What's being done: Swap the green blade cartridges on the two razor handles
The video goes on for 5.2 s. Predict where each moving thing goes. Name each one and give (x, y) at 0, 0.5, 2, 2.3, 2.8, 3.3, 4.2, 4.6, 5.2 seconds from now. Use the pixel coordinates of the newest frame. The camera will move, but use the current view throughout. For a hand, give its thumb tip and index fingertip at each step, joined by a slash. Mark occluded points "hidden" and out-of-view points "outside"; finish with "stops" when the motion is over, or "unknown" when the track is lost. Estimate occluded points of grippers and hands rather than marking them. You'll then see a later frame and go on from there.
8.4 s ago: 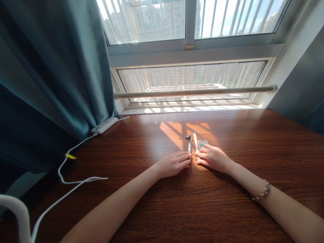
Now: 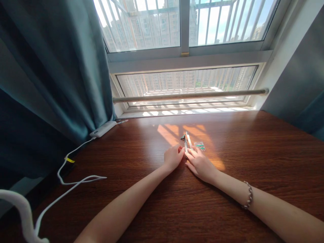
black and silver razor handle: (185, 147) (184, 147) (190, 153) (187, 156) (187, 158) (186, 158) (183, 154) (177, 149) (173, 164)
green and black blade cartridge: (183, 138) (180, 140) (200, 141) (198, 145) (197, 146) (197, 147) (198, 143) (193, 149) (186, 169)
left hand: (184, 148)/(183, 152) (186, 147)/(182, 153) (192, 154)/(194, 159) (188, 144)/(195, 160) (190, 146)/(192, 162) (190, 147)/(188, 160) (185, 142)/(186, 158) (180, 139)/(182, 146) (176, 155)/(178, 160)
right hand: (187, 163)/(183, 152) (188, 165)/(183, 157) (202, 147)/(199, 138) (199, 152)/(197, 140) (198, 153)/(195, 142) (198, 154)/(195, 142) (199, 149)/(195, 141) (193, 155)/(191, 145) (189, 177)/(184, 168)

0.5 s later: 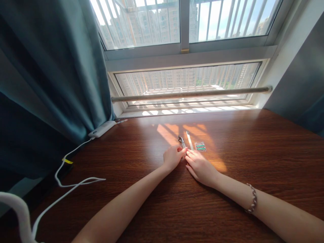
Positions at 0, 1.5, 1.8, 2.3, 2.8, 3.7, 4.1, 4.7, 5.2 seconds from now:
black and silver razor handle: (184, 147) (191, 154) (188, 156) (187, 158) (186, 158) (183, 155) (177, 149) (173, 164) (174, 164)
green and black blade cartridge: (180, 140) (201, 141) (199, 146) (197, 147) (197, 147) (199, 144) (194, 149) (187, 171) (185, 171)
left hand: (186, 147)/(183, 154) (193, 156)/(195, 160) (188, 145)/(195, 162) (190, 147)/(192, 164) (190, 149)/(188, 162) (185, 143)/(186, 159) (180, 140)/(182, 147) (176, 156)/(178, 161) (175, 155)/(179, 161)
right hand: (188, 166)/(183, 158) (203, 149)/(200, 138) (200, 154)/(198, 141) (198, 155)/(196, 143) (198, 156)/(195, 143) (200, 150)/(196, 141) (193, 156)/(192, 146) (189, 179)/(185, 169) (192, 160)/(190, 156)

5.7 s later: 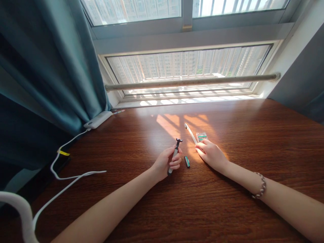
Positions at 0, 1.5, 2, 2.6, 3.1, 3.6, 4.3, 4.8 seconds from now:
white toothbrush: (194, 139) (205, 144) (206, 148) (204, 150) (206, 146) (205, 144) (200, 149) (204, 146)
left hand: (177, 146)/(180, 153) (182, 158)/(186, 154) (182, 159)/(186, 155) (180, 155)/(183, 147) (179, 154)/(182, 147) (177, 153)/(182, 149) (177, 149)/(183, 154) (178, 150)/(183, 155)
right hand: (198, 148)/(195, 149) (215, 149)/(220, 157) (215, 152)/(221, 159) (212, 154)/(218, 157) (215, 152)/(219, 155) (214, 151)/(219, 157) (210, 155)/(212, 158) (213, 154)/(215, 158)

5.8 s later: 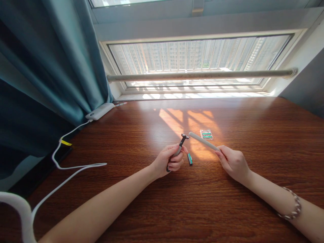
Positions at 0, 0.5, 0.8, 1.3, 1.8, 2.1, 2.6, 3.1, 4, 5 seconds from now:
left hand: (179, 146)/(187, 152) (180, 147)/(187, 154) (182, 148)/(186, 153) (185, 152)/(185, 154) (179, 145)/(188, 153) (179, 145)/(188, 152) (180, 148)/(184, 153) (182, 152)/(190, 157) (184, 152)/(189, 151) (183, 155)/(183, 148)

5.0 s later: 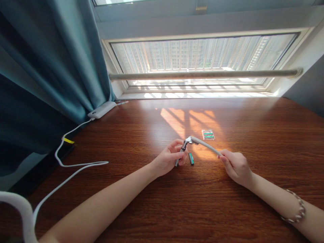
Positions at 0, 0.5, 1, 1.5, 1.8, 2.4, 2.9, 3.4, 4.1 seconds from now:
black and silver razor handle: (181, 152) (184, 147) (179, 146) (176, 140) (176, 140) (172, 140) (171, 144) (168, 146) (164, 149)
white toothbrush: (211, 147) (215, 143) (210, 145) (215, 138) (214, 139) (216, 140) (214, 145) (178, 159) (180, 168)
left hand: (185, 154)/(185, 147) (187, 153)/(188, 145) (183, 149)/(184, 143) (179, 141)/(181, 140) (177, 141)/(177, 145) (175, 142)/(170, 143) (175, 143)/(171, 144) (179, 146)/(181, 157) (193, 160)/(189, 168)
right hand: (222, 157)/(219, 160) (224, 153)/(221, 156) (219, 154)/(220, 156) (224, 150)/(220, 152) (222, 151)/(221, 150) (223, 152)/(220, 151) (223, 151)/(220, 161) (184, 178)/(181, 181) (194, 170)/(192, 154)

